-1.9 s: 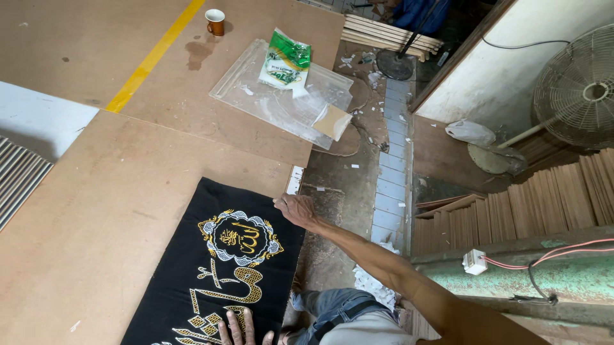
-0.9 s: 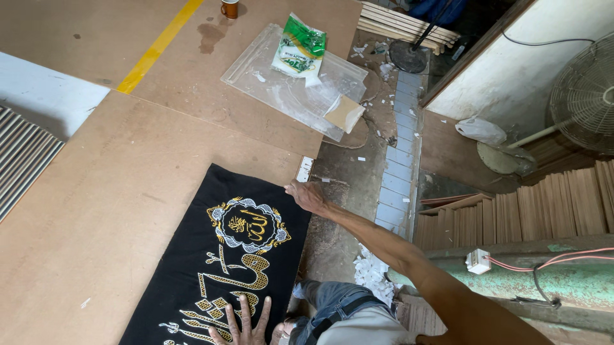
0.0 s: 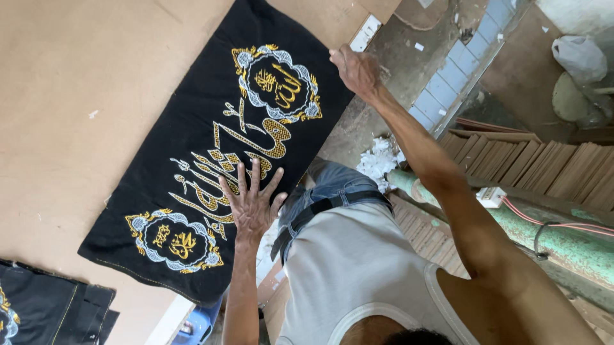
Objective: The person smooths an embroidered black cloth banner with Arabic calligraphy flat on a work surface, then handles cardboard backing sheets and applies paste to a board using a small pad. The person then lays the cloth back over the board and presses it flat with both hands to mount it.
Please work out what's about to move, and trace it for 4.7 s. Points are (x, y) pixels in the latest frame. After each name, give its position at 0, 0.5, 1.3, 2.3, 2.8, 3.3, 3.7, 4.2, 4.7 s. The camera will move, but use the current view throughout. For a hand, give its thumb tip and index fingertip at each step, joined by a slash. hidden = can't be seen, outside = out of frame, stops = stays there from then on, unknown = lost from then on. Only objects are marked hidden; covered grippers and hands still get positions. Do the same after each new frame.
left hand: (286, 193)/(281, 170) (287, 152)/(269, 124) (315, 160)/(287, 123) (318, 123)/(297, 89) (285, 92)/(246, 57) (280, 86)/(243, 54) (264, 71)/(239, 45) (184, 184)/(148, 192) (185, 195)/(149, 195)
right hand: (329, 52)/(338, 56) (314, 41)/(328, 49) (330, 54)/(342, 60) (273, 4)/(291, 18) unknown

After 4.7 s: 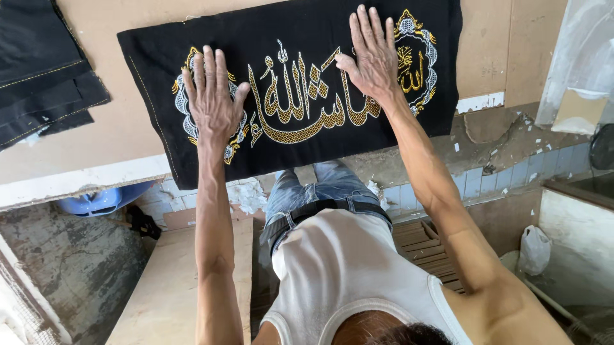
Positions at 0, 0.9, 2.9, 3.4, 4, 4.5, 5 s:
black embroidered calligraphy banner: (299, 93) (307, 83) (296, 82) stops
left hand: (241, 86)/(209, 56) (124, 24)/(128, 43) unknown
right hand: (333, 58)/(354, 13) (298, 64)/(309, 22) (188, 95)/(174, 31) (189, 91)/(168, 27) (199, 120)/(163, 60) (177, 113)/(145, 49) (180, 88)/(153, 27)

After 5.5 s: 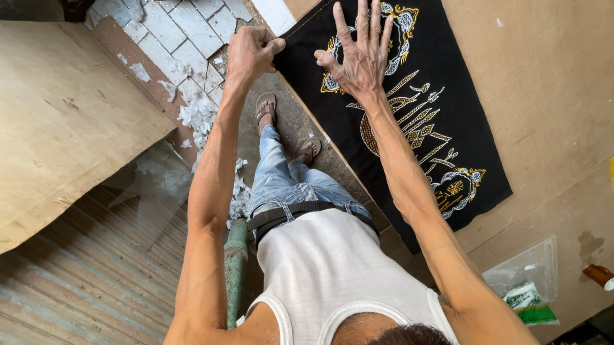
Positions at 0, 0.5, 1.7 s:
right hand: (316, 57)/(338, 8) (298, 90)/(320, 32) (332, 99)/(333, 59)

